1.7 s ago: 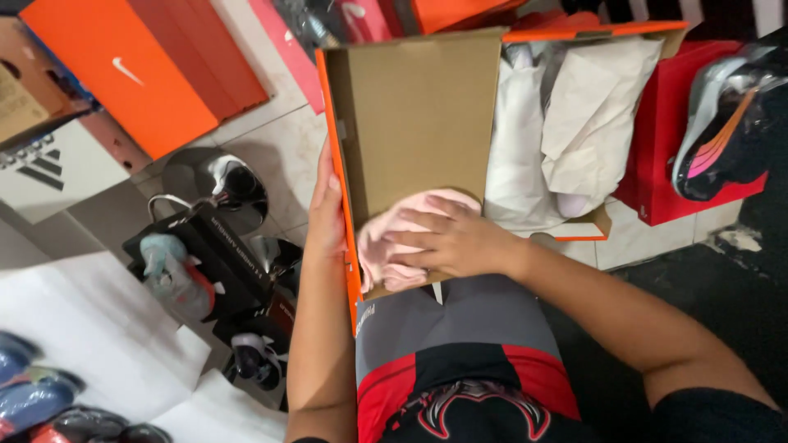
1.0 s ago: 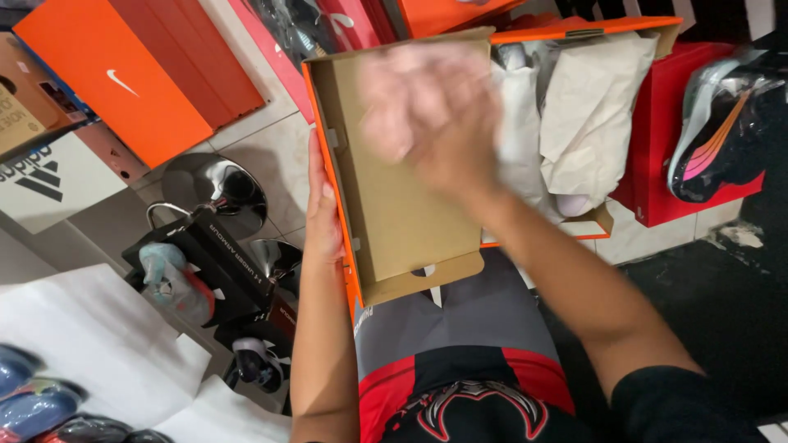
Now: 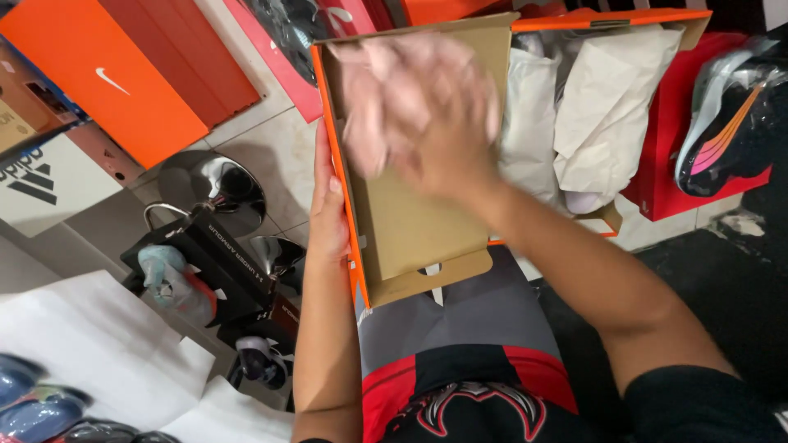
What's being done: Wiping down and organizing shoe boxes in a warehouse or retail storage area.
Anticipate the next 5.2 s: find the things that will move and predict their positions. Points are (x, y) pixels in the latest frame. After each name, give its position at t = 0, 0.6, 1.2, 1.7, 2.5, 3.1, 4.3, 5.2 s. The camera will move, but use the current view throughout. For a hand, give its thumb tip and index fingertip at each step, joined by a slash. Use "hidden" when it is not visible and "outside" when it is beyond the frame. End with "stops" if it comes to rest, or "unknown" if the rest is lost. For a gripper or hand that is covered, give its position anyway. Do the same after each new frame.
pink cloth: (406, 92) (396, 171) (395, 208) (412, 261) (640, 257) (582, 282) (366, 316) (363, 292)
orange Nike shoe box: (499, 145) (496, 148) (494, 144) (494, 142) (558, 120) (469, 229) (387, 309) (366, 315)
left hand: (331, 180)/(322, 123) (327, 174)/(313, 122) (321, 167)/(308, 119) (339, 188)/(327, 123) (551, 138)/(510, 109) (432, 282)/(415, 260) (409, 344)/(405, 326) (390, 327)/(387, 311)
right hand: (389, 154)/(381, 110) (384, 208)/(374, 180) (388, 227)/(379, 219) (442, 264)/(416, 243) (642, 235)/(629, 190) (542, 279)/(521, 230) (346, 325)/(344, 302) (357, 306)/(346, 289)

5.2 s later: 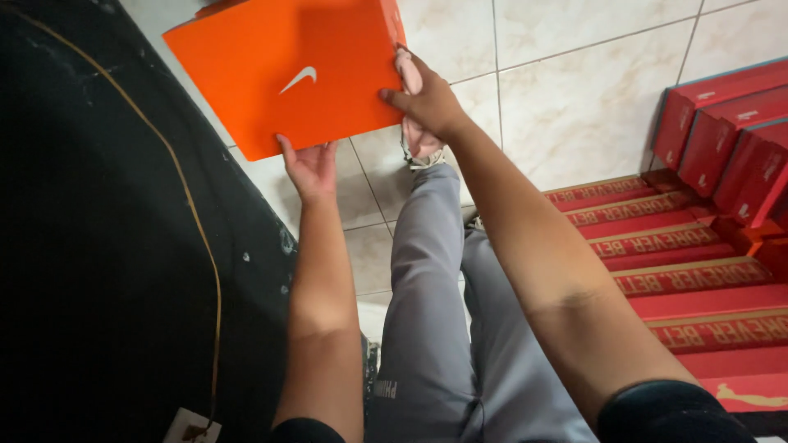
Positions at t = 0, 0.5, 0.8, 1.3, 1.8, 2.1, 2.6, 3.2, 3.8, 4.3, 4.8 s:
pink cloth: (416, 108) (417, 104) (430, 129) (656, 176) outside outside outside outside outside outside outside
orange Nike shoe box: (293, 71) (296, 68) (295, 62) (355, 56) stops
left hand: (278, 137)/(294, 114) (276, 135)/(291, 113) (277, 157)/(285, 158) (532, 150)/(526, 130) outside outside outside outside unknown
right hand: (384, 93)/(399, 47) (383, 91)/(397, 44) (406, 114)/(429, 77) (672, 172)/(667, 152) outside outside outside outside outside outside outside

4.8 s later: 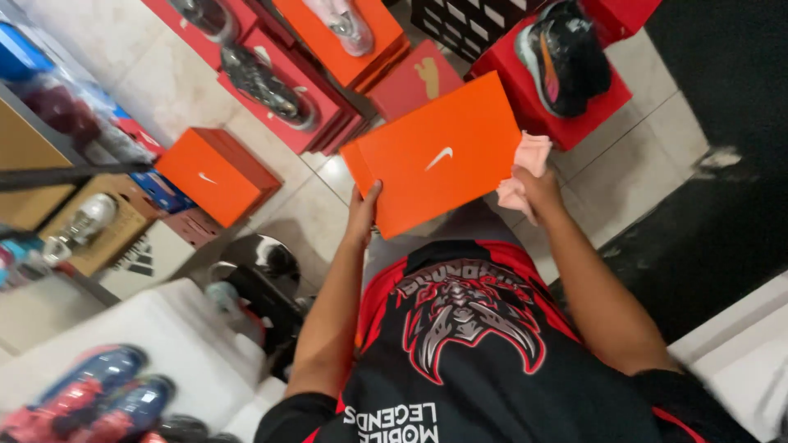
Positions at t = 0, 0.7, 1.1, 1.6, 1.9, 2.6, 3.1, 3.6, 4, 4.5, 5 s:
pink cloth: (524, 172) (476, 115) (453, 84) (406, 87) (425, 96) (419, 83) (488, 61) (460, 75) (409, 99) (394, 110) (432, 95)
orange Nike shoe box: (436, 155) (445, 130) (464, 136) (478, 129) (491, 141) (480, 157) (479, 155) (480, 157) (490, 147) (489, 139) (481, 133)
left hand: (382, 178)/(366, 176) (410, 147)/(387, 150) (406, 157)/(383, 149) (402, 158)/(379, 148) (409, 163)/(400, 142) (409, 159)/(399, 145) (408, 155)/(397, 141) (409, 154)/(399, 140) (407, 158)/(393, 143) (366, 161)/(382, 145) (356, 154)/(371, 141)
right hand: (509, 169)/(520, 172) (490, 141)/(481, 111) (459, 117)/(452, 83) (402, 99)/(400, 75) (410, 87)/(416, 89) (396, 88)/(394, 95) (468, 64)/(473, 71) (447, 68)/(446, 71) (428, 127)/(410, 107) (398, 140)/(383, 120) (419, 135)/(416, 108)

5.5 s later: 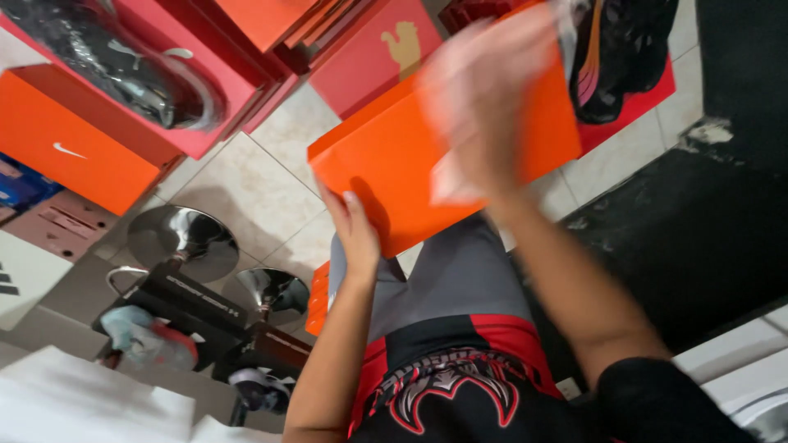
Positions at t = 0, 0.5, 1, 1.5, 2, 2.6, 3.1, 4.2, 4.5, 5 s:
pink cloth: (478, 92) (473, 72) (534, 52) (553, 101) (555, 80) (372, 152) (407, 128) (529, 80) (438, 194) (445, 221)
left hand: (348, 192)/(317, 171) (373, 175)/(310, 174) (378, 165)/(311, 166) (383, 163)/(314, 165) (383, 169)/(312, 166) (384, 173)/(317, 164) (384, 165)/(318, 159) (356, 179)/(320, 151) (347, 184)/(314, 161) (364, 164)/(314, 152)
right hand: (462, 122)/(461, 82) (463, 127)/(455, 80) (515, 49)/outside (539, 85)/(531, 46) (539, 84)/(566, 25) (324, 135)/(332, 128) (378, 105)/(379, 99) (484, 103)/(494, 53) (404, 231)/(409, 203) (470, 197)/(463, 183)

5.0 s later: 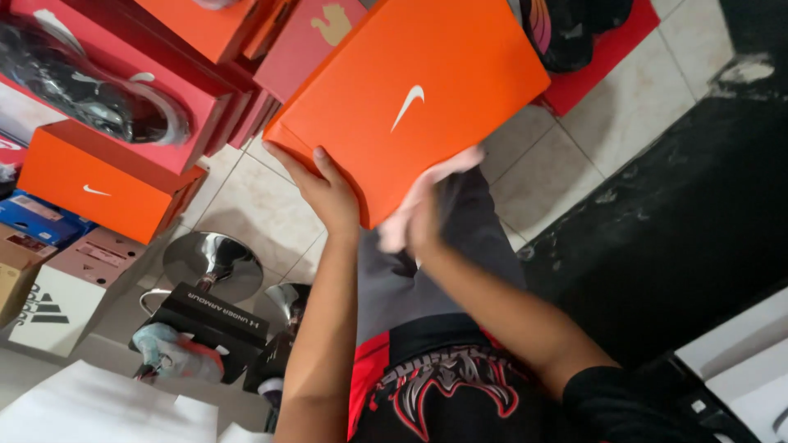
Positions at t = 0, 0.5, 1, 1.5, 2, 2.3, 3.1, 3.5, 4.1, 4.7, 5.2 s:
pink cloth: (421, 199) (449, 167) (506, 118) (405, 201) (534, 43) (574, 35) (451, 206) (447, 232) (458, 200) (379, 202) (496, 112)
orange Nike shoe box: (406, 103) (403, 100) (403, 98) (397, 88) (385, 82) (393, 91) (435, 164) (436, 181) (433, 179) (431, 165) (424, 174)
left hand: (317, 149)/(263, 142) (315, 148)/(263, 143) (317, 150)/(264, 144) (313, 148)/(261, 145) (309, 156)/(257, 152) (302, 183)/(231, 198) (391, 276)/(355, 241) (377, 267)/(359, 243) (377, 273)/(359, 247) (377, 264)/(359, 240) (371, 271)/(355, 245)
right hand: (441, 170)/(435, 158) (411, 181)/(416, 176) (474, 106)/(457, 96) (431, 177)/(402, 173) outside/(511, 16) outside/(541, 1) (455, 254)/(443, 211) (475, 258)/(463, 239) (469, 244)/(449, 215) (398, 245)/(363, 221) (478, 165)/(458, 132)

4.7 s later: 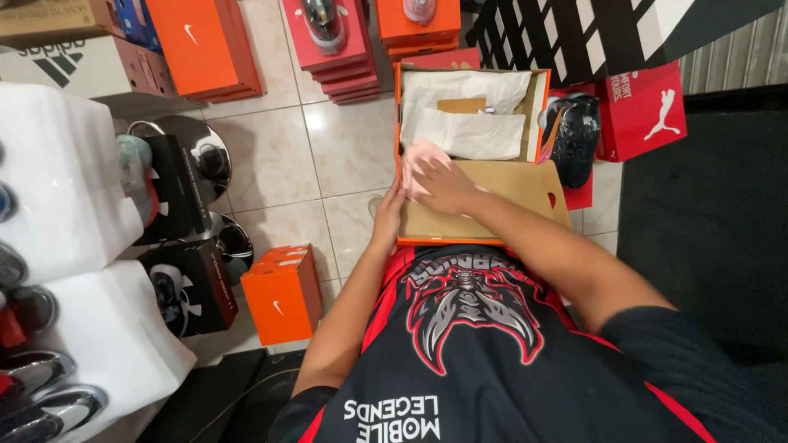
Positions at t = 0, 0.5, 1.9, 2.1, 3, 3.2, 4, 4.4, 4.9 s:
pink cloth: (422, 165) (507, 171) (443, 203) (503, 171) (459, 199) (515, 167) (445, 171) (572, 153) (584, 154)
orange Nike shoe box: (474, 158) (468, 159) (471, 159) (468, 159) (473, 156) (471, 155) (468, 155) (468, 144) (473, 112)
left hand: (402, 190)/(397, 175) (397, 191)/(393, 175) (398, 199)/(394, 185) (395, 197)/(390, 183) (399, 192)/(395, 177) (402, 190)/(397, 176) (394, 183)/(391, 170) (391, 163)/(394, 160) (395, 118)/(385, 127)
right hand: (412, 197)/(402, 171) (480, 191)/(479, 171) (453, 235)/(438, 216) (487, 199)/(487, 175) (464, 223)/(447, 209) (494, 194)/(494, 172) (444, 201)/(434, 183) (605, 151)/(540, 153) (569, 114)/(559, 146)

